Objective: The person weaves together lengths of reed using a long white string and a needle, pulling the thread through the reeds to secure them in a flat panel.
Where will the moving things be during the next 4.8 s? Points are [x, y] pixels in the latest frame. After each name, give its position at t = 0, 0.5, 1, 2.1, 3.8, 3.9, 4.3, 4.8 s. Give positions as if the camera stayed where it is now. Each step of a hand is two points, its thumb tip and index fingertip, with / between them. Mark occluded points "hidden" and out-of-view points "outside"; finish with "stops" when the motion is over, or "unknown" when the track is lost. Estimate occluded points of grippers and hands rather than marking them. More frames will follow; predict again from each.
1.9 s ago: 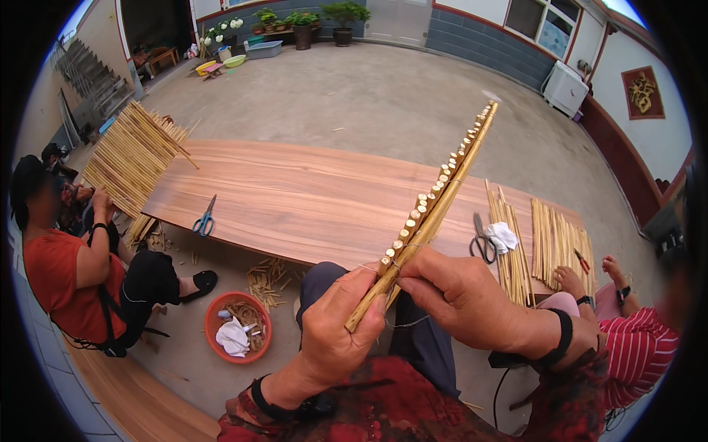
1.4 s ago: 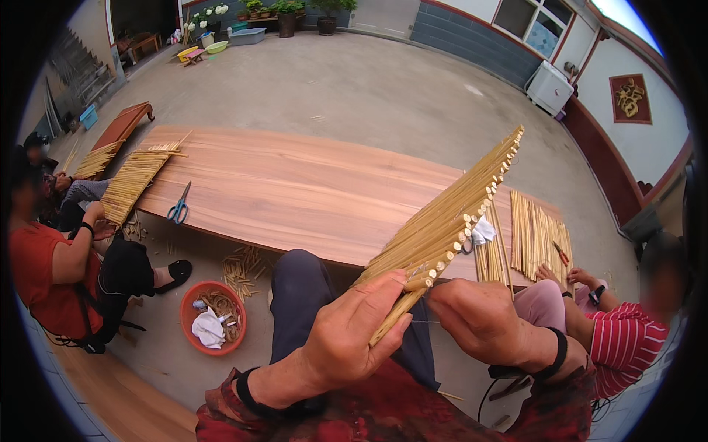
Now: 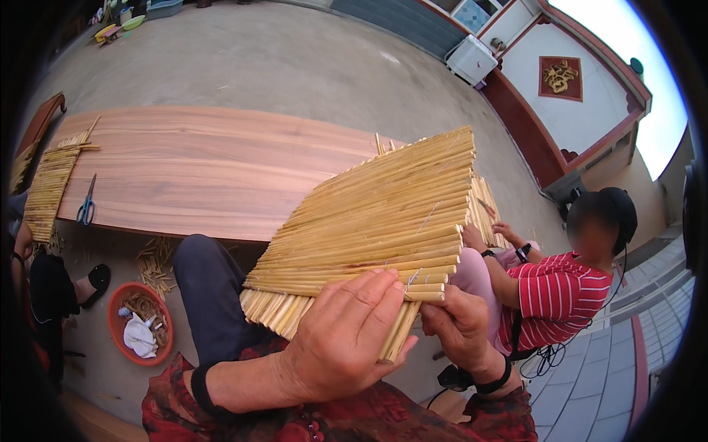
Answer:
woven reed panel: [376, 229] [382, 226] [381, 226] [373, 232] [373, 220] [371, 220] [347, 222] [285, 233]
sewing needle: hidden hidden hidden hidden [418, 261] [418, 261] [351, 258] [339, 174]
long white string: [413, 278] [405, 275] [405, 278] [412, 279] [425, 257] [424, 257] [370, 263] [337, 260]
left hand: [397, 338]/[401, 282] [387, 333]/[393, 283] [387, 334]/[394, 284] [404, 352]/[394, 280] [403, 309]/[412, 261] [403, 309]/[412, 260] [344, 310]/[353, 267] [306, 327]/[313, 296]
right hand: [418, 313]/[415, 299] [414, 311]/[414, 296] [416, 311]/[411, 305] [420, 310]/[418, 304] [430, 264]/[422, 252] [431, 264]/[420, 251] [448, 258]/[455, 236] [322, 299]/[325, 291]

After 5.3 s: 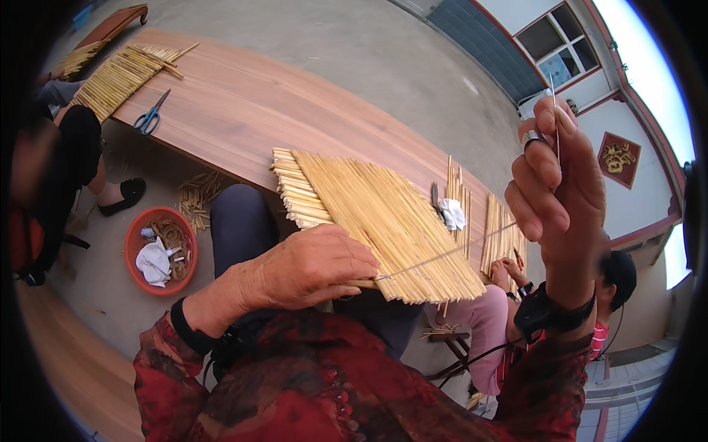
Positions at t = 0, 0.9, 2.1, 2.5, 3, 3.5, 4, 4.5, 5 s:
woven reed panel: [371, 219] [343, 207] [341, 205] [341, 205] [341, 205] [341, 205] [342, 209] [336, 213] [333, 211]
sewing needle: [554, 105] [337, 249] [338, 225] [360, 222] [328, 221] [302, 201] [310, 174] [362, 144] [348, 137]
long white string: [448, 253] [330, 259] [312, 266] [311, 255] [294, 252] [283, 252] [295, 228] [322, 217] [329, 219]
left hand: [354, 293]/[373, 273] [297, 273]/[304, 244] [300, 284]/[304, 294] [277, 255]/[287, 263] [234, 264]/[239, 278] [273, 263]/[278, 266] [284, 252]/[280, 260] [280, 251]/[281, 240] [279, 251]/[280, 238]
right hand: [571, 116]/[549, 123] [343, 257]/[343, 253] [349, 241]/[345, 245] [362, 231]/[357, 234] [344, 223]/[337, 229] [306, 196]/[303, 204] [315, 170]/[315, 182] [358, 147]/[357, 155] [355, 136]/[354, 146]

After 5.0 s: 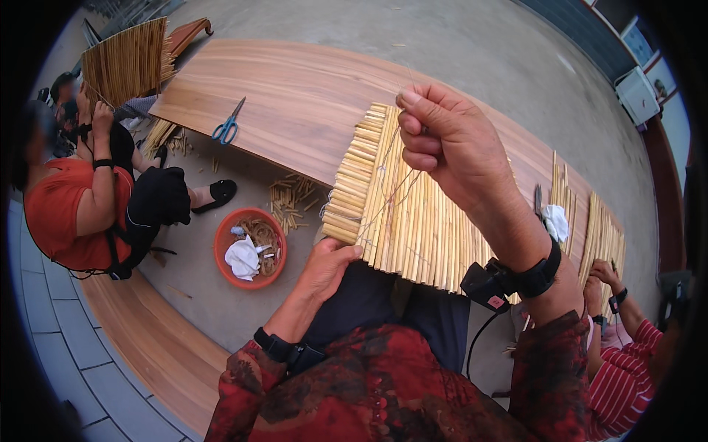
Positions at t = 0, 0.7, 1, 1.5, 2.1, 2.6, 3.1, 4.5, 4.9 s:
woven reed panel: [418, 201] [425, 195] [422, 192] [430, 188] [434, 186] stops
sewing needle: [398, 95] [480, 66] [488, 118] [522, 146] [520, 271] [422, 313] [413, 304] [422, 305] [445, 301]
long white string: [389, 201] [420, 201] [425, 225] [445, 231] [446, 263] [429, 280] [419, 275] [425, 279] [427, 277]
left hand: [357, 248]/[362, 235] [374, 241]/[384, 241] [367, 234]/[377, 230] [366, 232]/[375, 225] [352, 246]/[367, 245] [343, 247]/[353, 250] [323, 248]/[335, 248] [336, 249]/[340, 231] [343, 242]/[345, 233]
right hand: [407, 92]/[410, 106] [485, 86]/[473, 95] [496, 141]/[482, 154] [523, 172]/[505, 184] [528, 270]/[512, 266] [427, 315]/[422, 308] [422, 313]/[416, 302] [429, 310]/[423, 306] [454, 301]/[445, 299]

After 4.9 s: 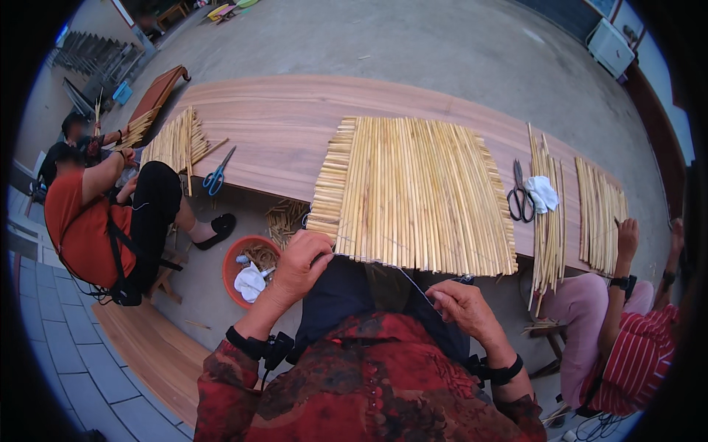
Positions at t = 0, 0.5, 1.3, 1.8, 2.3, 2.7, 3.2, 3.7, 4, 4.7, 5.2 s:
woven reed panel: [412, 190] [412, 190] [412, 190] [421, 199] [425, 197] [410, 194] [378, 199] [381, 200] stops
sewing needle: [429, 296] [412, 298] [400, 298] [399, 296] [411, 281] [427, 283] [451, 267] [460, 270] [439, 296] [432, 305] [410, 308]
long white string: [407, 277] [373, 289] [437, 286] [439, 289] [426, 312] [431, 312] [443, 300] [445, 303] [431, 295] [442, 290] [446, 288]
left hand: [329, 259]/[329, 250] [334, 278]/[337, 274] [304, 218]/[303, 211] [312, 197]/[302, 187] [325, 194]/[326, 193] [315, 202]/[319, 194] [319, 251]/[319, 244] [326, 252]/[343, 248] [326, 252]/[343, 251] [311, 256]/[322, 272] [358, 284]/[367, 270]
right hand: [437, 295]/[429, 294] [420, 297]/[411, 296] [414, 304]/[409, 301] [411, 310]/[405, 304] [419, 281]/[405, 281] [435, 282]/[421, 283] [462, 261]/[448, 264] [471, 268]/[456, 268] [456, 287]/[440, 292] [452, 296]/[438, 302] [422, 316]/[406, 324]

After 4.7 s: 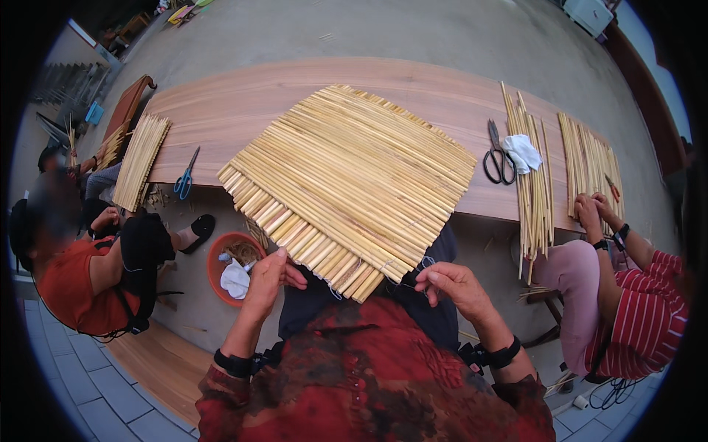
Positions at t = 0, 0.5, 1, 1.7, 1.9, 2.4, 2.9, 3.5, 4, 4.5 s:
sewing needle: [412, 285] [387, 292] [419, 266] [420, 203] [417, 218] [436, 228] [383, 321] [471, 234] [413, 270] [423, 263]
long white string: [420, 269] [423, 267] [412, 271] [414, 238] [418, 241] [422, 240] [420, 273] [450, 244] [404, 268] [415, 265]
left hand: [281, 251]/[296, 264] [329, 274]/[335, 260] [359, 292]/[368, 267] [356, 277]/[375, 261] [356, 277]/[374, 261] [337, 268]/[353, 242] [349, 263]/[358, 247] [346, 265]/[359, 246] stops
right hand: [432, 274]/[418, 282] [401, 300]/[386, 309] [435, 264]/[422, 269] [422, 202]/[412, 213] [426, 211]/[417, 218] [442, 233]/[441, 225] [397, 323]/[395, 315] [484, 248]/[471, 244] [426, 277]/[424, 272] [434, 267]/[433, 260]

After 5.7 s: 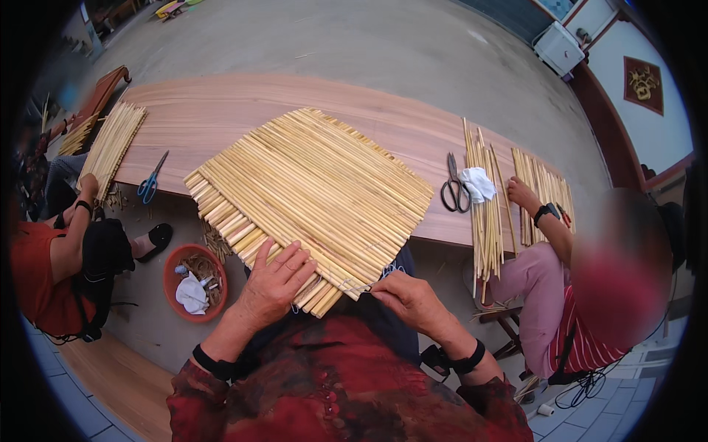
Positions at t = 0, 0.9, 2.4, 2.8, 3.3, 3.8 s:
sewing needle: [367, 291] [374, 289] [562, 299] [498, 297] [362, 296] [541, 329]
long white string: [387, 272] [384, 274] [459, 294] [397, 302] [371, 292] [458, 314]
right hand: [376, 298]/[375, 291] [381, 302]/[378, 296] [573, 299]/[572, 285] [498, 303]/[500, 294] [360, 305]/[358, 292] [543, 325]/[534, 332]

